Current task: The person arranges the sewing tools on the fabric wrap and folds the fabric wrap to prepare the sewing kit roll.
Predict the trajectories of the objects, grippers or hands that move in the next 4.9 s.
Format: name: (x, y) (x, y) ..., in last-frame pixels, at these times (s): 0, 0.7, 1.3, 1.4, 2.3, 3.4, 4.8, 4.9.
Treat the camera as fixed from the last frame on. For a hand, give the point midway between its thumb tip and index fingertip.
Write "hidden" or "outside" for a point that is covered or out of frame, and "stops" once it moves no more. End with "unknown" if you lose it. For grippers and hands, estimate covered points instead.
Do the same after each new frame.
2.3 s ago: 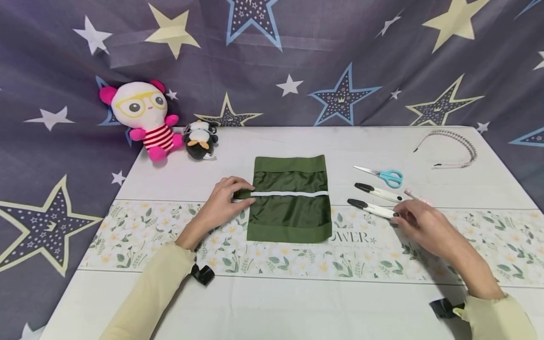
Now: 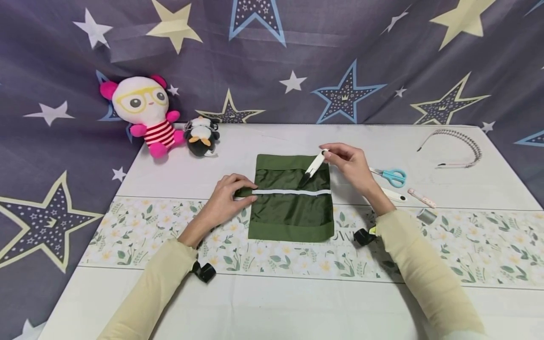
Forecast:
white thread snips with black cap: (314, 167) (303, 168) (296, 171) (295, 173) (291, 188) (290, 196) stops
right hand: (317, 151) (305, 147) (293, 153) (291, 154) (285, 168) (284, 173) (325, 176) (332, 176)

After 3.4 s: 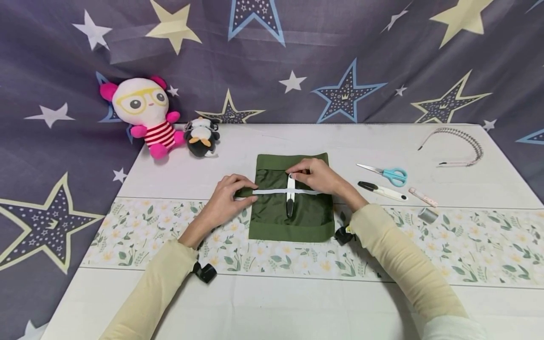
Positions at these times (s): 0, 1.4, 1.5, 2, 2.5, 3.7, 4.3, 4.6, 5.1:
white thread snips with black cap: (382, 191) (382, 191) (382, 191) (382, 191) (382, 191) (383, 191) (384, 191) (385, 186) (386, 181)
right hand: (284, 173) (325, 175) (332, 176) (362, 177) (387, 183) (395, 197) (396, 197) (400, 189) (399, 178)

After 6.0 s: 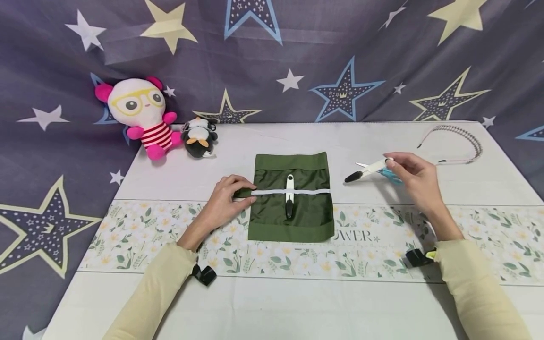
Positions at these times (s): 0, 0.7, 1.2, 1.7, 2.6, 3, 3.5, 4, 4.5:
white thread snips with black cap: (369, 170) (350, 164) (331, 160) (314, 161) (294, 161) (288, 165) (285, 167) stops
right hand: (380, 159) (359, 153) (339, 148) (322, 146) (296, 145) (288, 146) (283, 148) (281, 151) (279, 152)

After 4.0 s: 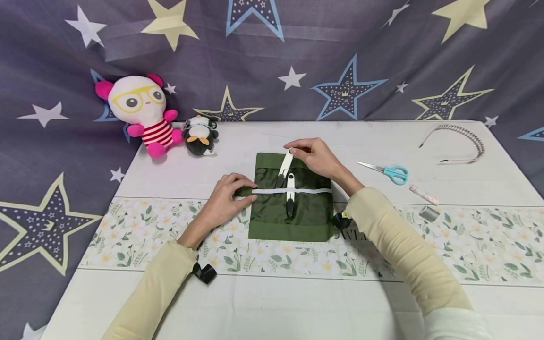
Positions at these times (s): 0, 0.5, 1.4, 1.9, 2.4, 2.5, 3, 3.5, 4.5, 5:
white thread snips with black cap: (285, 167) (283, 168) (279, 179) (279, 182) (278, 187) stops
right hand: (282, 149) (280, 150) (275, 161) (275, 163) (273, 169) (273, 170) (273, 172) (276, 169) (355, 152) (393, 159)

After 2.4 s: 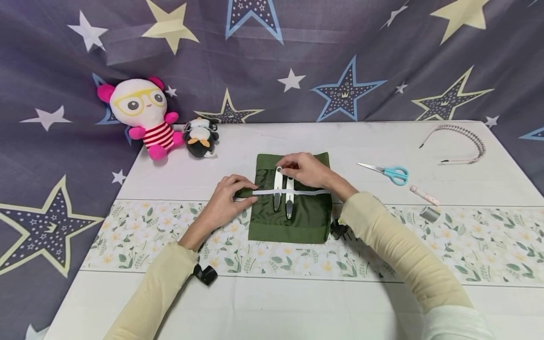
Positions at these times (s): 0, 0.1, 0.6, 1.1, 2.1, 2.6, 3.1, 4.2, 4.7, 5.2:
right hand: (273, 170) (273, 171) (273, 173) (276, 170) (355, 153) (393, 160) (400, 170) (398, 171) (397, 166) (398, 159)

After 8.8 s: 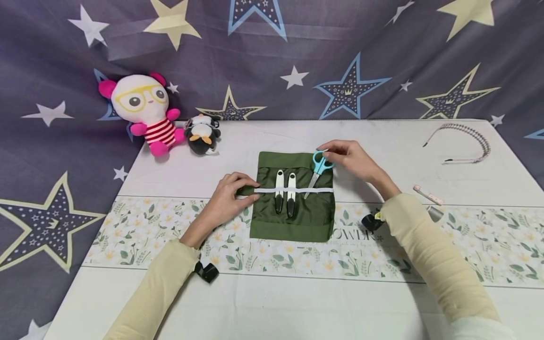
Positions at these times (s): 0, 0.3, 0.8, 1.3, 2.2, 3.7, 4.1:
blue-handled scissors: (317, 172) (313, 175) (311, 179) (308, 184) (308, 189) stops
right hand: (316, 152) (312, 155) (306, 159) (301, 164) (297, 171) (313, 166) (344, 164)

